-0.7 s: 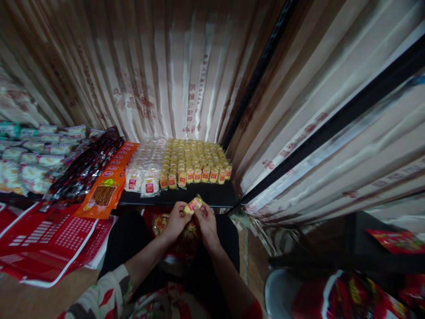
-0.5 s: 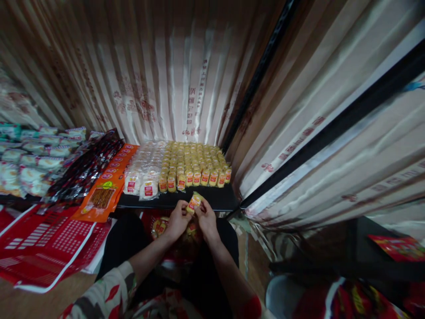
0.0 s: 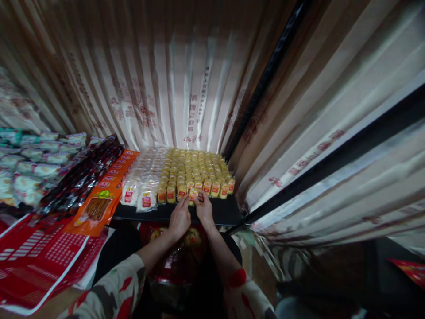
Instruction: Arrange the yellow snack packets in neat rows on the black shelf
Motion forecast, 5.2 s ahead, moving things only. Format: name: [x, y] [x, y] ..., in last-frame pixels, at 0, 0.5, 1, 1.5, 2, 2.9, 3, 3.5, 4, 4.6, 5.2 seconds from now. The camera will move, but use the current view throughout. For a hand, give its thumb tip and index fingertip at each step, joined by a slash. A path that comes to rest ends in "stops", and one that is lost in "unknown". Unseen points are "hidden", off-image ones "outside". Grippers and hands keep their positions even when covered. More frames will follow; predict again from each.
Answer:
yellow snack packet with red label: hidden hidden hidden hidden hidden [184, 238] [184, 239] [190, 236] [197, 220] [200, 198] [200, 194]
left hand: [185, 212]/[191, 199] [182, 208]/[188, 197] [180, 215]/[186, 209] unknown
right hand: [195, 199]/[197, 190] [193, 196]/[195, 192] [194, 199]/[196, 195] [189, 244]/[187, 236] [187, 247]/[185, 234] [189, 238]/[192, 231] [191, 236]/[195, 230] [191, 238]/[196, 230] [196, 226]/[201, 214] [200, 204]/[203, 197] [201, 199]/[203, 196]

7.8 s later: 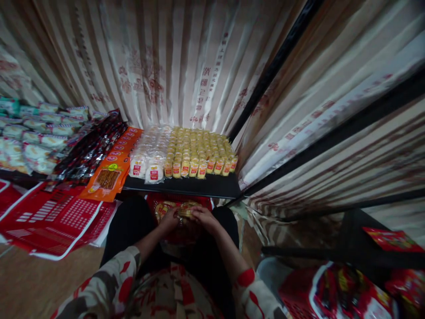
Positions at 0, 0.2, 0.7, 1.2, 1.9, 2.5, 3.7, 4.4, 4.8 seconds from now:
yellow snack packet with red label: [186, 213] [189, 209] [195, 202] [207, 191] [212, 172] stops
left hand: [178, 217]/[182, 208] [183, 213]/[185, 207] [190, 205]/[189, 204] [202, 198]/[201, 194] [206, 188]/[210, 177] [204, 186]/[208, 176] [183, 217]/[186, 215] [187, 218]/[193, 217] [189, 219]/[194, 215]
right hand: [190, 211]/[189, 212] [196, 204]/[195, 206] [202, 200]/[201, 199] [209, 193]/[210, 186] [215, 174]/[217, 168] [215, 174]/[215, 173] [195, 202]/[193, 201] [197, 210]/[195, 209] [194, 210]/[193, 210]

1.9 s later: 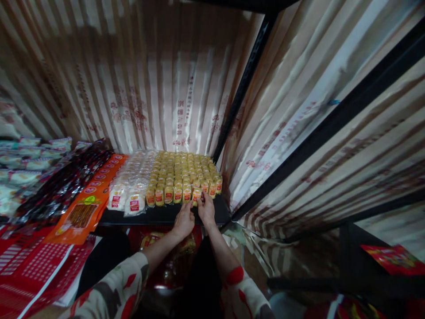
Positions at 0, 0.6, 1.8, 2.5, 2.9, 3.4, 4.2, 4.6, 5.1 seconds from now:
yellow snack packet with red label: hidden hidden hidden hidden hidden hidden [182, 235] [196, 226] [207, 199]
left hand: [190, 215]/[194, 202] [187, 213]/[192, 201] [167, 252]/[171, 249] [173, 253]/[180, 251] [175, 254]/[181, 248] [169, 241]/[172, 237] [179, 239]/[176, 238] [192, 234]/[190, 231] [199, 219]/[205, 208]
right hand: [199, 198]/[201, 191] [198, 198]/[199, 197] [178, 233]/[176, 232] [185, 241]/[184, 240] [182, 241]/[182, 241] [177, 237]/[177, 235] [182, 239]/[186, 234] [194, 231]/[200, 219] [208, 204]/[211, 197]

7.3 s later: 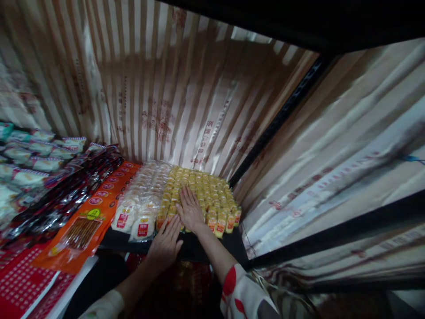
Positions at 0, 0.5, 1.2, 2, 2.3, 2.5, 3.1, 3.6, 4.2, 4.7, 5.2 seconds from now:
left hand: [181, 242]/[184, 224] [179, 242]/[184, 225] [204, 202]/[205, 194] [203, 192]/[200, 184] [203, 187]/[200, 180] [206, 182]/[203, 176] stops
right hand: [179, 204]/[182, 191] [189, 233]/[205, 222] [191, 222]/[206, 214] [189, 222]/[206, 214] [188, 221]/[205, 214] [188, 221]/[205, 213] [189, 221]/[206, 213] [189, 221]/[206, 214] [202, 233]/[216, 224] [205, 233]/[212, 221] unknown

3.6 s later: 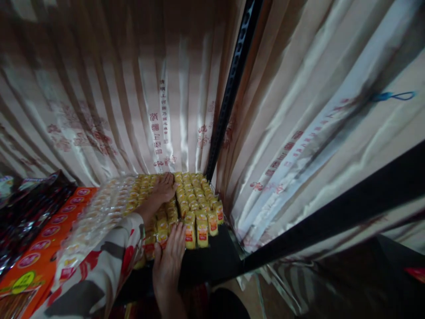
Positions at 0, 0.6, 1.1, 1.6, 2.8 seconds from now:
right hand: [158, 243]/[176, 227] [175, 254]/[189, 236] [179, 251]/[185, 232] unknown

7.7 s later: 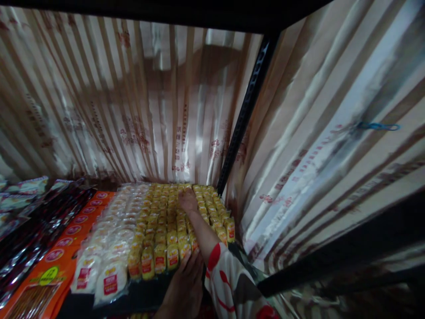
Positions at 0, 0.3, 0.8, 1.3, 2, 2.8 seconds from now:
yellow snack packet with red label: hidden hidden [211, 246] [207, 245] [205, 241] [202, 240]
right hand: [182, 193]/[185, 191] [180, 195]/[180, 185] [222, 252]/[218, 244] [211, 254]/[211, 240] [211, 251]/[206, 238] [210, 233]/[205, 224]

